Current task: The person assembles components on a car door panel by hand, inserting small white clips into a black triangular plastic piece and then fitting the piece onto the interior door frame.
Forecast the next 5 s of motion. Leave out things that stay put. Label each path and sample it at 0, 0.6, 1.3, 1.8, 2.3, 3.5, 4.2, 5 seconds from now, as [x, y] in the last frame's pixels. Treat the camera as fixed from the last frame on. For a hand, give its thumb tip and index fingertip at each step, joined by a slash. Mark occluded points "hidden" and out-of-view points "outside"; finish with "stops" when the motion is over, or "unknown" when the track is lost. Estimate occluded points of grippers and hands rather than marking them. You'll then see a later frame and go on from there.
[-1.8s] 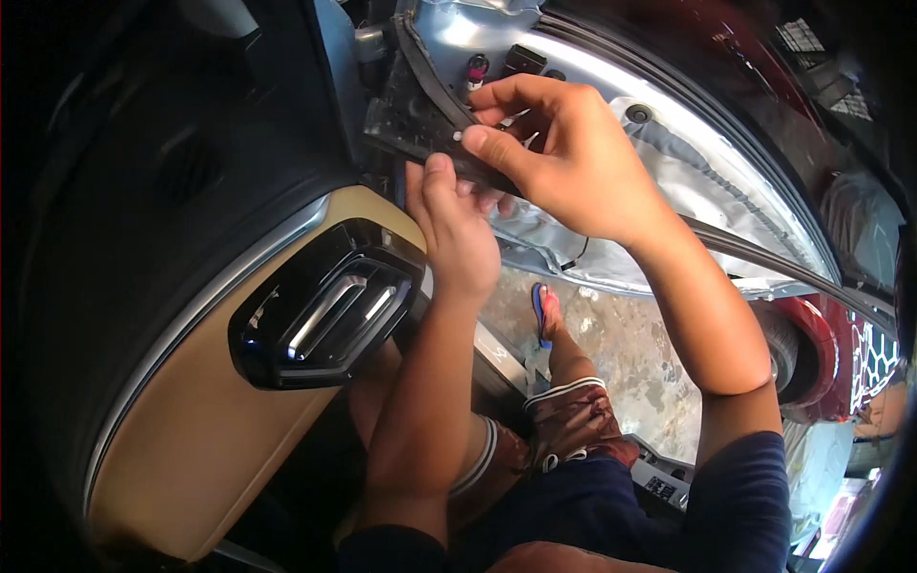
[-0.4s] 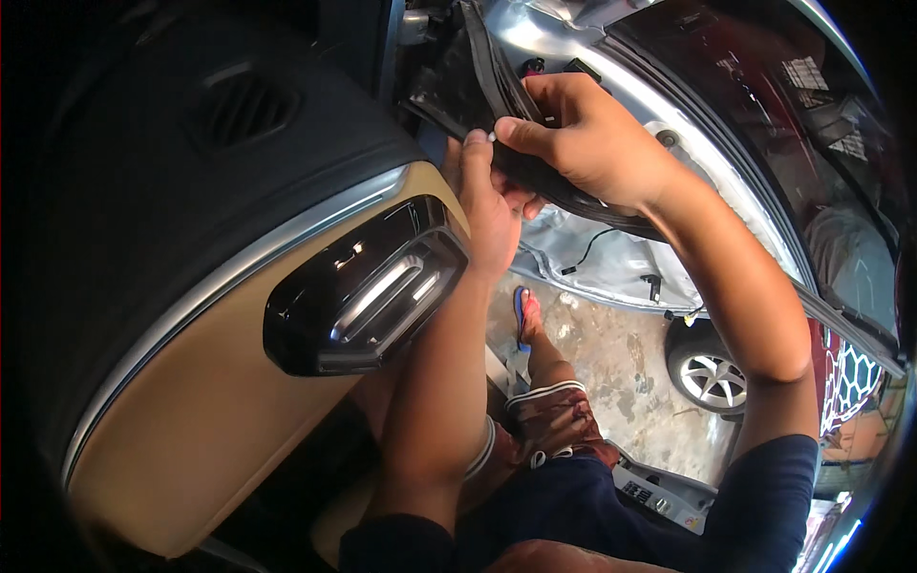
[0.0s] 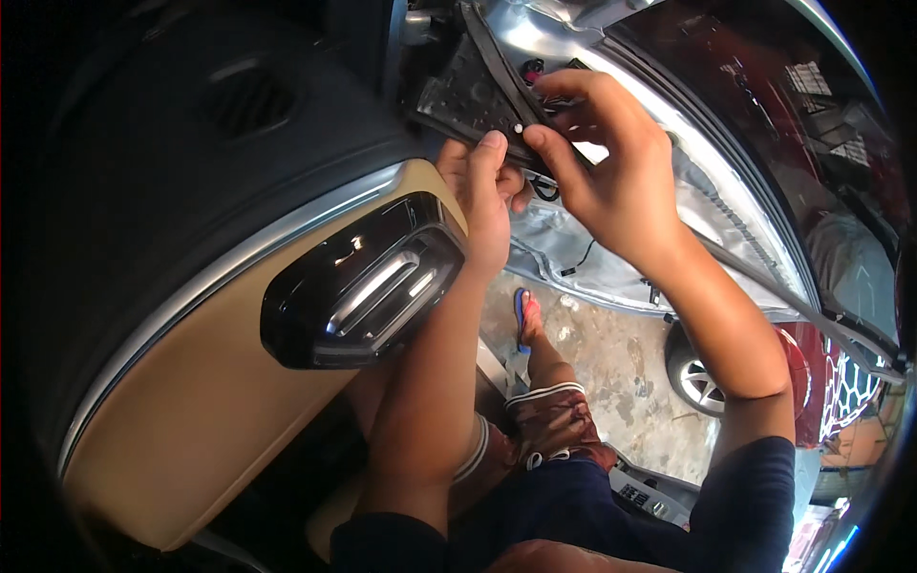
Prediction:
small white plastic clip: [519, 129] [526, 127] [513, 129] [512, 129] [514, 128] [510, 117] [483, 124] [484, 114]
left hand: [492, 131]/[503, 151] [507, 142]/[518, 148] [493, 142]/[518, 146] [487, 142]/[507, 139] [452, 145]/[496, 143] [455, 128]/[448, 95] [511, 141]/[467, 111] [515, 139]/[473, 110]
right hand: [542, 129]/[546, 109] [550, 139]/[550, 127] [531, 141]/[527, 129] [541, 144]/[545, 107] [569, 192]/[576, 169] [529, 128]/[522, 108] [506, 129]/[498, 115] [502, 126]/[514, 123]

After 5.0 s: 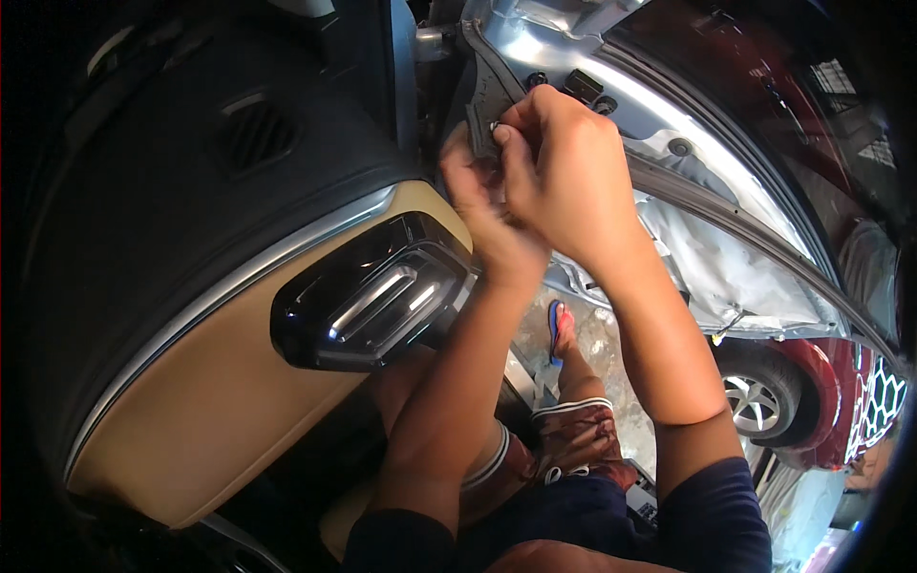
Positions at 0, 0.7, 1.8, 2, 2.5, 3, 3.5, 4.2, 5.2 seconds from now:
left hand: [526, 150]/[484, 123] [544, 167]/[477, 128] [552, 170]/[492, 149] [547, 174]/[490, 153] [529, 167]/[471, 143] [521, 163]/[476, 135] [539, 157]/[504, 123] [539, 164]/[507, 126] [537, 164]/[501, 131]
right hand: [512, 137]/[525, 134] [504, 138]/[514, 138] [518, 137]/[522, 123] [512, 146]/[517, 136] [501, 135]/[507, 128] [526, 149]/[526, 131] [523, 139]/[530, 128] [524, 140]/[530, 112] [511, 143]/[525, 132]

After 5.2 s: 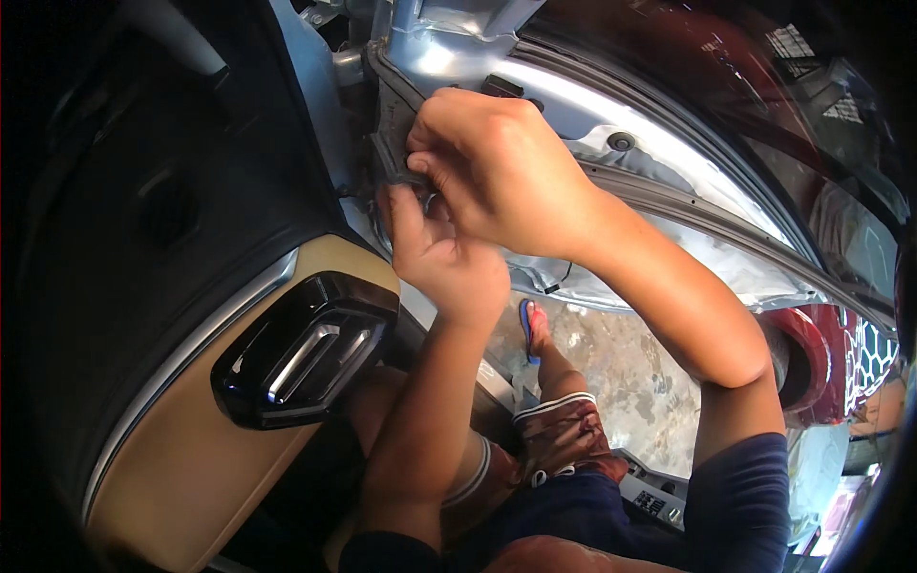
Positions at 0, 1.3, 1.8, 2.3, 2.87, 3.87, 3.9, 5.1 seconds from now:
black triangular piece with rubber seal strip: [397, 126] [386, 155] [378, 149] [389, 130] [396, 137] [397, 140] [398, 141] [384, 135]
small white plastic clip: hidden hidden hidden [411, 143] [430, 155] [420, 162] [421, 164] hidden
left hand: [466, 182]/[424, 153] [465, 174]/[427, 151] [456, 169]/[416, 141] [455, 184]/[346, 145] [422, 169]/[395, 151] [438, 174]/[410, 156] [439, 175]/[408, 157] [406, 162]/[407, 141]
right hand: [432, 167]/[445, 153] [423, 154]/[408, 123] [451, 153]/[428, 129] [449, 143]/[454, 129] [458, 162]/[458, 149] [461, 164]/[450, 143] [461, 165]/[450, 144] [443, 152]/[434, 136]

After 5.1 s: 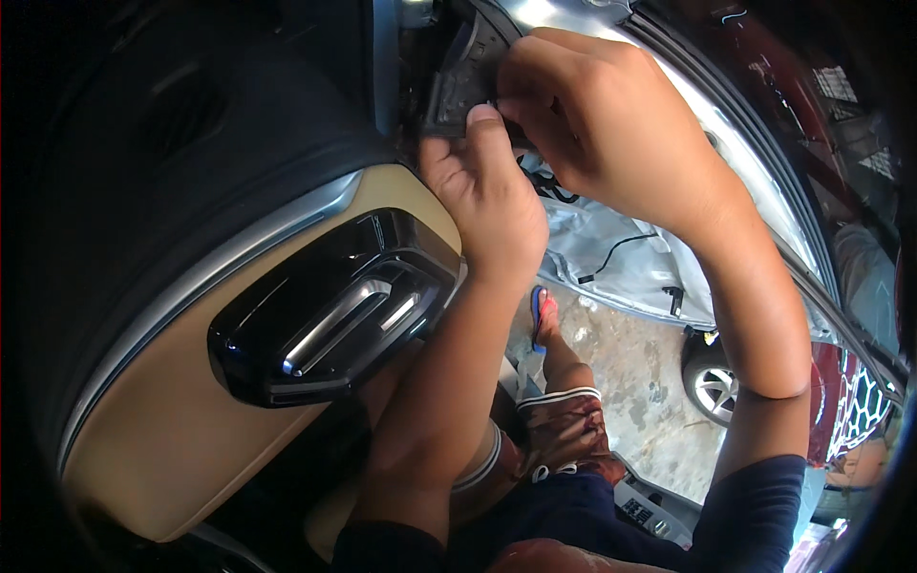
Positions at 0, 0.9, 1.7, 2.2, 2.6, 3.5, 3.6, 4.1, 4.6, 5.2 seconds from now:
black triangular piece with rubber seal strip: [466, 79] [495, 74] [489, 72] [488, 79] [475, 77] [462, 78] [461, 78] [476, 77] [468, 79] [466, 90]
left hand: [483, 113]/[485, 92] [520, 137]/[488, 79] [521, 132]/[518, 94] [515, 144]/[479, 83] [519, 142]/[512, 111] [510, 137]/[512, 122] [505, 135]/[504, 114] [511, 130]/[513, 100] [500, 126]/[495, 97] [506, 142]/[519, 131]
right hand: [529, 110]/[526, 91] [537, 101]/[532, 78] [533, 110]/[537, 90] [537, 116]/[544, 83] [521, 123]/[526, 86] [520, 128]/[506, 83] [518, 127]/[505, 81] [531, 140]/[511, 112] [514, 135]/[509, 98] [519, 142]/[494, 101]

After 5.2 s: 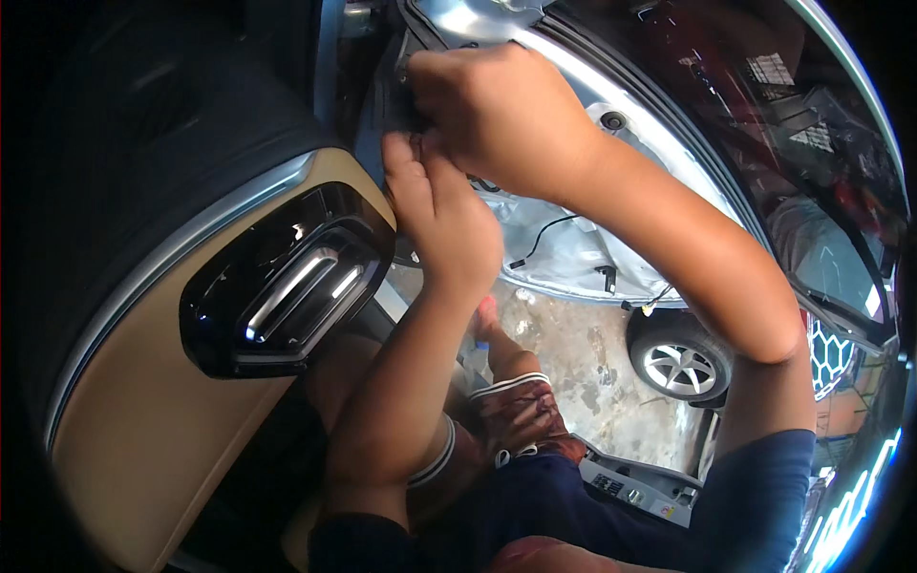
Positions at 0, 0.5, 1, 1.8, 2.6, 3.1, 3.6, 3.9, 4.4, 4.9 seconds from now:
black triangular piece with rubber seal strip: [398, 89] [416, 81] [435, 63] [434, 67] [418, 72] [393, 94] [400, 86] [408, 77] [407, 87] [399, 83]
small white plastic clip: hidden hidden [454, 102] [451, 89] hidden hidden hidden [422, 100] [462, 98] [470, 100]
left hand: [435, 133]/[447, 124] [440, 125]/[447, 110] [463, 127]/[455, 104] [470, 125]/[455, 117] [456, 143]/[464, 124] [446, 131]/[443, 111] [444, 131]/[434, 97] [440, 132]/[441, 93] [414, 124]/[408, 92] [387, 105]/[396, 88]
right hand: [447, 134]/[424, 98] [458, 121]/[460, 106] [476, 106]/[482, 97] [479, 100]/[478, 78] [460, 122]/[465, 102] [457, 113]/[436, 95] [453, 130]/[441, 105] [449, 128]/[456, 99] [474, 109]/[482, 100] [479, 108]/[490, 101]

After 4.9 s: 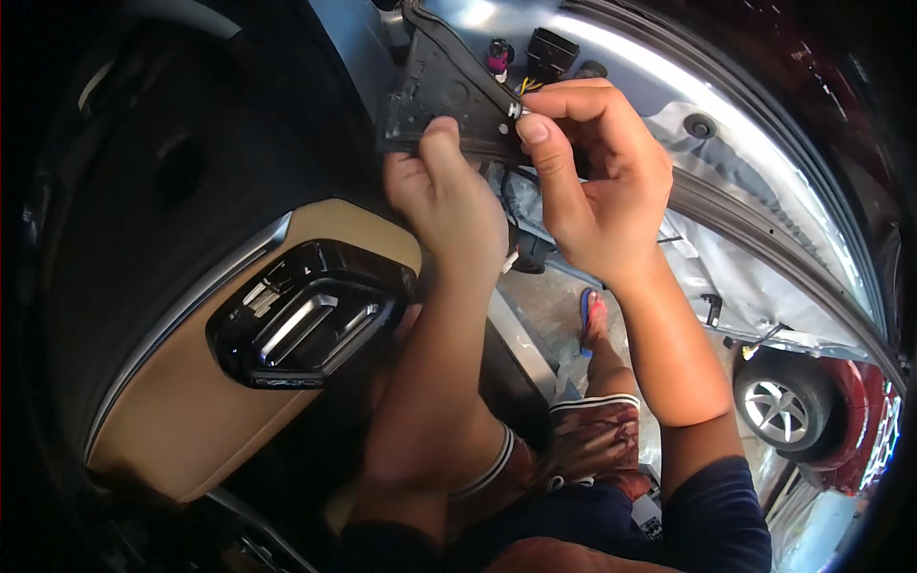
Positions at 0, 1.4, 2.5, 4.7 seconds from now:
black triangular piece with rubber seal strip: [447, 95] [447, 102] [434, 86] [519, 67]
small white plastic clip: [516, 110] [541, 102] [457, 122] hidden
left hand: [436, 120]/[447, 100] [370, 125]/[415, 105] [395, 108]/[453, 114] [476, 70]/[512, 33]
right hand: [528, 118]/[538, 109] [547, 115]/[554, 96] [501, 127]/[494, 112] [524, 83]/[534, 54]

